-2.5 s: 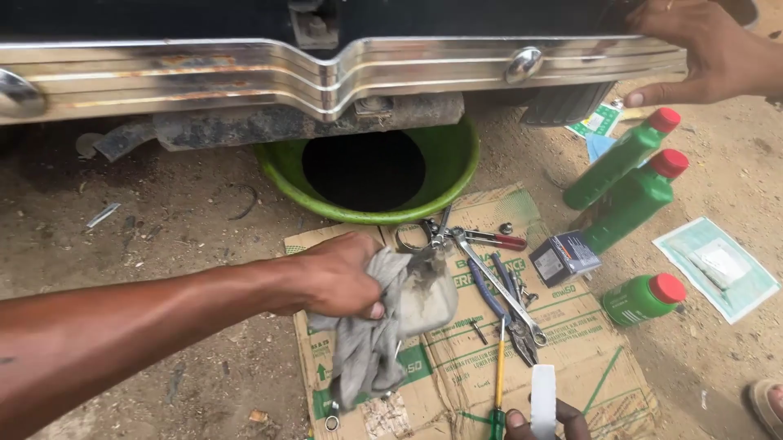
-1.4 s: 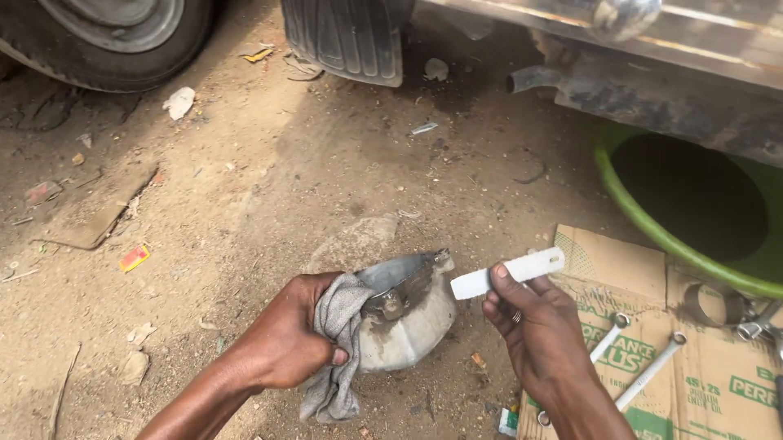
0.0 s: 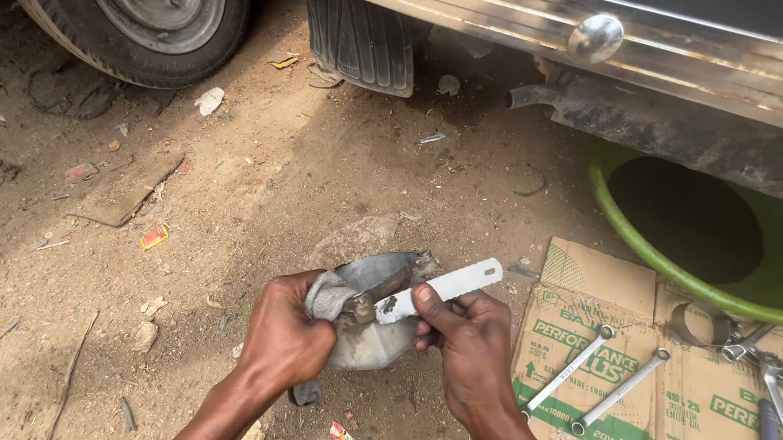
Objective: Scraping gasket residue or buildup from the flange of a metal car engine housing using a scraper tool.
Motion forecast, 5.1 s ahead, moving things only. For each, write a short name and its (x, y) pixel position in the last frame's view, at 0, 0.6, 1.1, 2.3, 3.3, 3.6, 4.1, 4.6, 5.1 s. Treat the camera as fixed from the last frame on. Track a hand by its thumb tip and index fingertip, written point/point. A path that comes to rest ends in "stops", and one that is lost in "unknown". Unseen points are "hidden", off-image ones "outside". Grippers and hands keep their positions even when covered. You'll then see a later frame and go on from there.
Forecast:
metal engine cover: (373, 310) (382, 313) (383, 304) (375, 311) (379, 310) (379, 307) (381, 316) (357, 287) (355, 279)
grey cloth rag: (325, 301) (334, 301) (336, 292) (327, 299) (328, 300) (333, 297) (333, 307) (334, 319) (340, 317)
serrated hacksaw blade scraper: (439, 290) (471, 278) (467, 280) (464, 290) (463, 295) (466, 294) (496, 286) (479, 321) (484, 319)
left hand: (331, 326)/(355, 301) (333, 325)/(358, 299) (333, 319)/(361, 293) (331, 321)/(353, 298) (331, 325)/(358, 297) (332, 323)/(360, 299) (329, 333)/(360, 307) (324, 332)/(341, 303) (318, 332)/(333, 295)
right hand: (433, 285)/(429, 293) (446, 286)/(442, 295) (436, 287)/(435, 297) (434, 291)/(420, 310) (433, 297)/(420, 325) (426, 300)/(412, 327) (456, 285)/(440, 312) (447, 310)/(434, 314) (441, 318)/(430, 318)

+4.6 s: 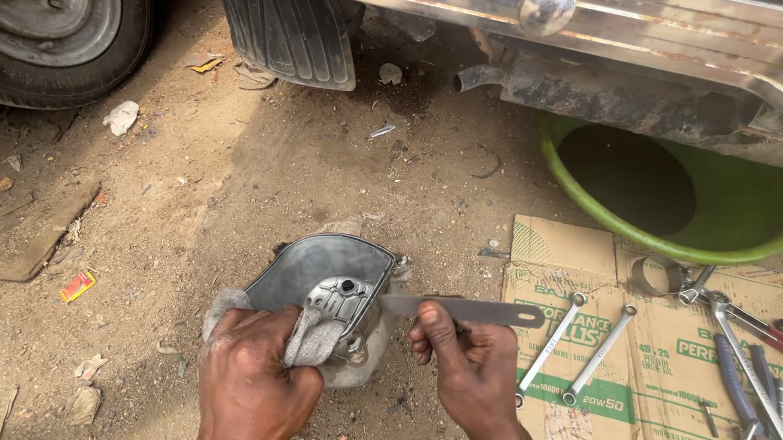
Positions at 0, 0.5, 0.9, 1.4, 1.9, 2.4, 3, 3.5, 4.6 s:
metal engine cover: (328, 299) (325, 291) (318, 291) (326, 291) (326, 273) (350, 291) (343, 305) (339, 309) (340, 315)
grey cloth rag: (308, 340) (315, 336) (307, 341) (310, 340) (301, 311) (296, 308) (282, 318) (271, 321) (275, 321)
serrated hacksaw blade scraper: (462, 310) (467, 308) (445, 332) (455, 307) (447, 314) (457, 329) (449, 322) (442, 318) (457, 291)
left hand: (300, 356)/(313, 320) (293, 358)/(303, 313) (298, 353)/(300, 310) (306, 349)/(306, 316) (303, 325)/(315, 308) (289, 322)/(320, 288) (279, 344)/(313, 298) (273, 342)/(303, 303) (273, 351)/(302, 306)
right hand: (429, 306)/(415, 311) (424, 316)/(412, 317) (422, 315)/(413, 315) (425, 306)/(415, 319) (425, 311)/(414, 321) (415, 305)/(407, 310) (407, 300)/(401, 299) (414, 294)/(410, 295) (414, 287)/(415, 283)

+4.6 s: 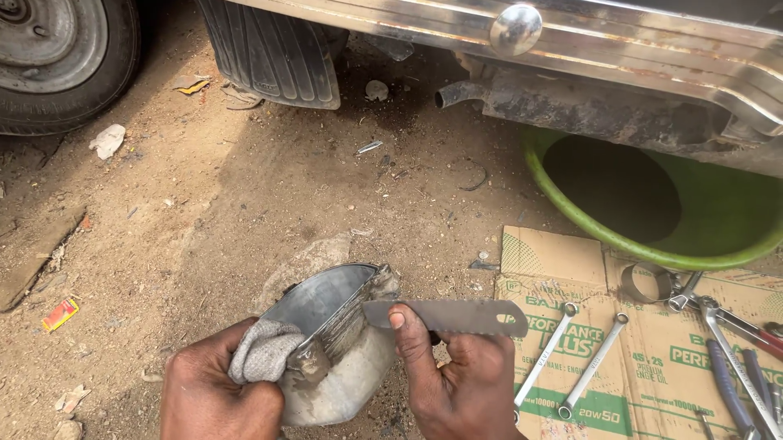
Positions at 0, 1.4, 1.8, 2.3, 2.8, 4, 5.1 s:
grey cloth rag: (263, 352) (261, 366) (254, 358) (270, 359) (265, 351) (242, 363) (241, 371)
serrated hacksaw blade scraper: (445, 317) (436, 322) (441, 305) (437, 303) (429, 299) (347, 397) (406, 388)
left hand: (261, 384)/(291, 335) (261, 389)/(286, 341) (250, 388)/(277, 341) (256, 387)/(283, 338) (260, 382)/(284, 336) (243, 396)/(271, 351) (248, 396)/(263, 358)
right hand: (401, 315)/(402, 310) (406, 309)/(402, 309) (399, 312)/(391, 311) (395, 313)/(390, 312) (389, 304)/(387, 307) (364, 363)/(366, 333) (376, 366)/(379, 350)

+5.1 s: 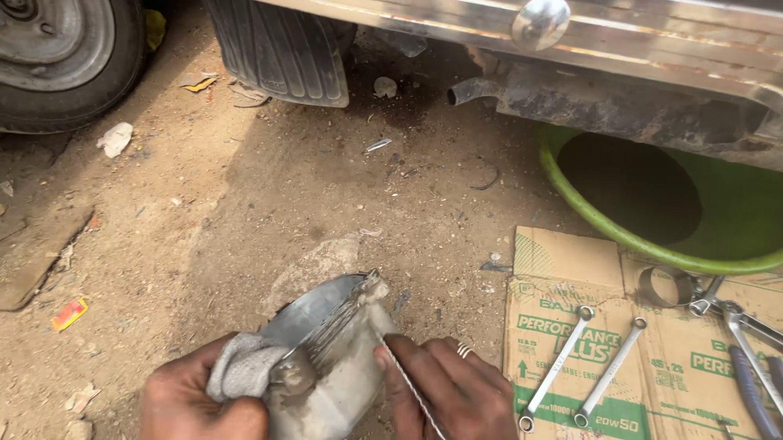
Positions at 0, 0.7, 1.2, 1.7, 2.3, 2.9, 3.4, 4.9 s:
metal engine cover: (328, 352) (327, 338) (331, 347) (339, 331) (340, 337) (315, 324) (315, 308) (313, 287)
grey cloth rag: (245, 367) (260, 356) (257, 362) (265, 339) (273, 345) (289, 365) (211, 335) (195, 291)
serrated hacksaw blade scraper: (411, 386) (426, 310) (416, 323) (436, 294) (460, 291) (460, 301) (419, 347) (439, 325)
left hand: (251, 391)/(267, 353) (267, 381)/(294, 333) (265, 384)/(295, 339) (283, 362)/(304, 337) (272, 362)/(301, 322) (274, 384)/(297, 360) (303, 393)/(297, 369) (300, 369)/(301, 344)
right hand: (380, 364)/(384, 347) (387, 324)/(381, 355) (387, 325)/(381, 351) (393, 314)/(389, 344) (408, 304)/(398, 330) (410, 324)/(398, 340) (403, 350)/(394, 381) (387, 353)/(386, 356)

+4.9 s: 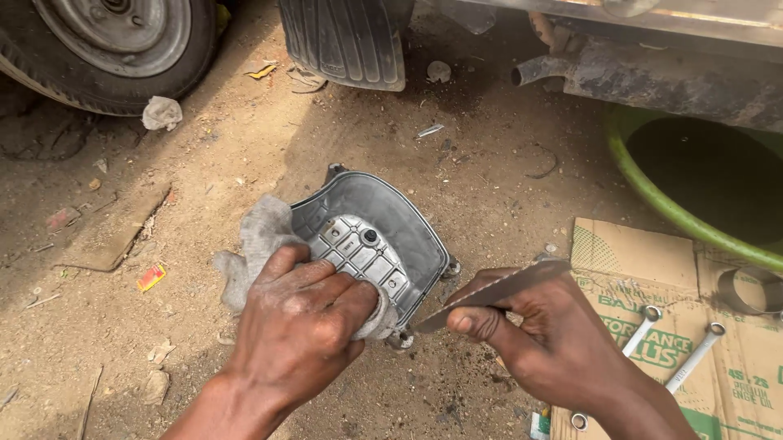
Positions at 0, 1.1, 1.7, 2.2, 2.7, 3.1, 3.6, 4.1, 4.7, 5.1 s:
metal engine cover: (367, 251) (351, 240) (352, 245) (356, 253) (359, 257) (336, 232) (369, 282) (360, 288) (350, 296) (359, 307)
grey cloth rag: (261, 247) (236, 230) (243, 237) (249, 237) (254, 235) (225, 219) (322, 293) (302, 299) (304, 314) (307, 324)
serrated hacksaw blade scraper: (492, 293) (465, 328) (457, 322) (455, 351) (451, 349) (462, 304) (470, 282) (453, 291) (466, 295) (447, 343)
left hand: (353, 328)/(356, 303) (336, 308)/(345, 298) (337, 316)/(343, 310) (335, 327)/(343, 317) (332, 339)/(345, 321) (332, 312)/(329, 291) (320, 303)/(341, 280) (307, 311)/(328, 285) (305, 324)/(315, 288) (298, 338)/(316, 301)
right hand: (439, 316)/(437, 321) (429, 335)/(423, 330) (424, 344)/(416, 338) (452, 363)/(421, 351) (447, 364)/(418, 354) (430, 330)/(431, 345) (447, 282)/(426, 300) (425, 297)/(413, 314) (424, 301)/(419, 303) (419, 310)/(411, 308)

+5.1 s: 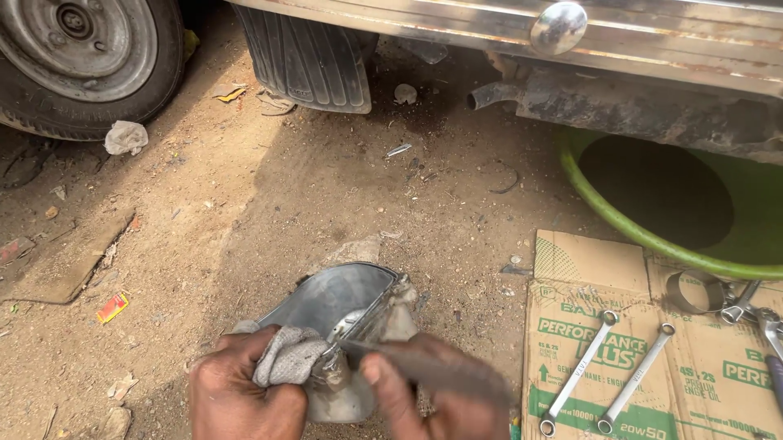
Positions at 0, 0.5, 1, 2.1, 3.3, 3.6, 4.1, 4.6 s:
metal engine cover: (340, 336) (339, 340) (336, 331) (325, 322) (307, 302) (325, 322) (320, 320) (312, 319)
grey cloth rag: (288, 356) (290, 361) (295, 359) (279, 340) (285, 358) (298, 368) stops
serrated hacksaw blade scraper: (426, 370) (432, 380) (457, 366) (463, 332) (421, 315) (469, 311) (485, 340) (468, 344)
left hand: (279, 371)/(297, 332) (286, 376)/(299, 337) (288, 378)/(298, 330) (274, 365)/(293, 323) (282, 377)/(285, 347) (292, 378)/(299, 354) (283, 394)/(280, 344) (315, 401)/(276, 342)
right hand: (396, 338)/(390, 336) (392, 336)/(382, 337) (408, 340)/(402, 337) (420, 332)/(412, 331) (396, 332)/(394, 359) (425, 307)/(422, 321) (428, 318)/(425, 309) (428, 316)/(426, 306)

